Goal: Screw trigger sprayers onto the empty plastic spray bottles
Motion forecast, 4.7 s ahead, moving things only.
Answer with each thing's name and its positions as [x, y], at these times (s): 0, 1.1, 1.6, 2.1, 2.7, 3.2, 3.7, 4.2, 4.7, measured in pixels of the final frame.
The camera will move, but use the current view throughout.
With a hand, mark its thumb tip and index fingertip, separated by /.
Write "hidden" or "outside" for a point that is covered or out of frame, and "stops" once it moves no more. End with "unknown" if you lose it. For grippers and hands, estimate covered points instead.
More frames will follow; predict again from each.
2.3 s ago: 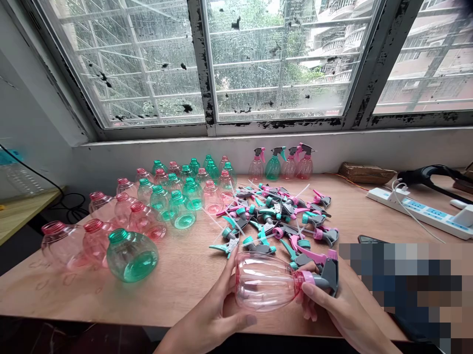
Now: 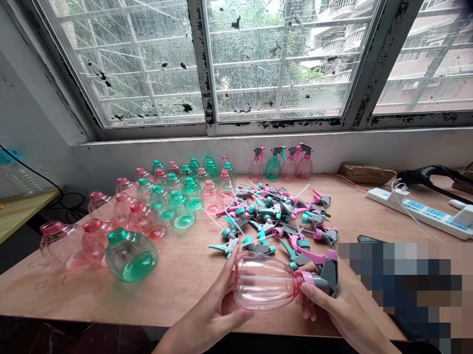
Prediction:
left hand: [250, 309]/[237, 248] [251, 314]/[237, 248] [252, 315]/[237, 247] stops

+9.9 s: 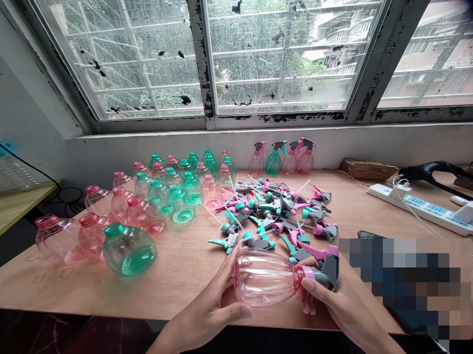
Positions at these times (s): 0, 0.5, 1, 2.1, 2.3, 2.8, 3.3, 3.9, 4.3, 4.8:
clear pink plastic bottle: [265, 278] [265, 279] [265, 280] [267, 278] [268, 279] [266, 282] [263, 285] [267, 288] [283, 213] [256, 163]
pink and gray trigger sprayer: [327, 268] [326, 269] [327, 269] [327, 270] [328, 269] [326, 271] [327, 278] [327, 268] hidden [264, 141]
left hand: [250, 308]/[242, 247] [252, 312]/[241, 246] [252, 311]/[240, 245] [251, 313]/[243, 248] [248, 303]/[241, 247] [253, 313]/[243, 247] [257, 324]/[246, 252] [254, 309]/[246, 261] [258, 317]/[249, 251] [257, 327]/[256, 260]
right hand: [301, 274]/[301, 272] [301, 277]/[298, 271] [301, 277]/[300, 272] [304, 272]/[304, 280] [303, 269]/[305, 283] [302, 274]/[305, 293] [299, 282]/[298, 304] [302, 270]/[297, 287] [315, 206]/[318, 216] [260, 152]/[261, 149]

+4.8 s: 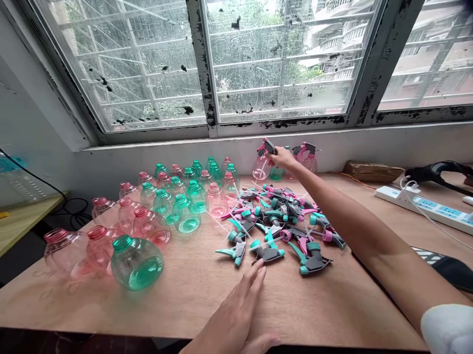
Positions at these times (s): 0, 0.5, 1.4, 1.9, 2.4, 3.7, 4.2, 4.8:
clear pink plastic bottle: [262, 170] [282, 172] [325, 165] [317, 164] [327, 167] stops
pink and gray trigger sprayer: [269, 148] [285, 150] [336, 147] [322, 147] [330, 147] stops
clear green plastic bottle: [137, 263] [137, 263] [137, 263] [137, 263] [137, 263] [233, 284] [252, 273] [269, 279]
teal and gray trigger sprayer: [268, 253] [268, 253] [268, 253] [268, 253] [268, 253] [291, 291] [396, 291] [329, 291]
left hand: [273, 343]/[267, 270] [273, 344]/[264, 267] [270, 310]/[252, 248] unknown
right hand: [264, 157]/[264, 154] [285, 160]/[285, 158] [339, 157]/[341, 156] [327, 160]/[327, 158] unknown

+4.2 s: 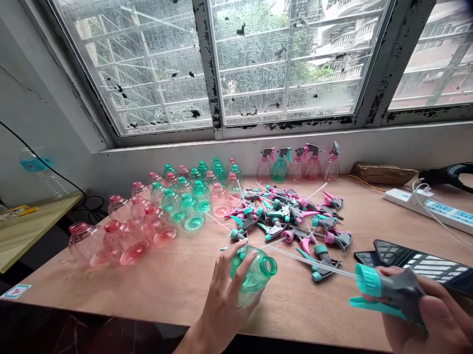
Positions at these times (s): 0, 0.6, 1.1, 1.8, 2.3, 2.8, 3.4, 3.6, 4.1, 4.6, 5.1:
clear green plastic bottle: [252, 270] [268, 277] [265, 277] [272, 288] [269, 287] stops
teal and gray trigger sprayer: [392, 293] [325, 290] [321, 298] [331, 308] stops
left hand: [255, 282]/[255, 253] [268, 301]/[272, 265] [258, 293]/[247, 249] [260, 321]/[248, 252] [260, 320]/[244, 250] [262, 318]/[244, 250] [261, 320]/[245, 251] [262, 317]/[240, 247] [260, 322]/[240, 248] [261, 323]/[244, 251] [260, 323]/[243, 251]
right hand: [407, 289]/[391, 278] [317, 301]/[315, 271] [303, 297]/[300, 284] [309, 293]/[305, 288] [308, 294]/[304, 290] [306, 303]/[303, 288] [303, 297]/[303, 289] [305, 294]/[303, 288] [304, 296]/[304, 288] [305, 297]/[304, 289] [307, 300]/[304, 290]

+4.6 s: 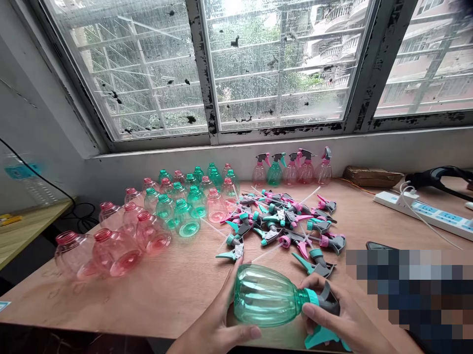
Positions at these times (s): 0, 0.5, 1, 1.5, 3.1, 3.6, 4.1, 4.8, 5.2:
clear green plastic bottle: [266, 295] [265, 296] [266, 293] [267, 292] [270, 301] [271, 303] [273, 284] [273, 280] [270, 281]
teal and gray trigger sprayer: [325, 313] [325, 313] [325, 313] [324, 311] [329, 312] [329, 312] [330, 306] stops
right hand: [302, 303]/[301, 295] [304, 306]/[301, 296] [304, 304]/[302, 295] [303, 302]/[302, 295] [309, 302]/[308, 299] [306, 299]/[308, 300] [309, 292]/[308, 289] [311, 288]/[308, 283] [308, 294]/[307, 289]

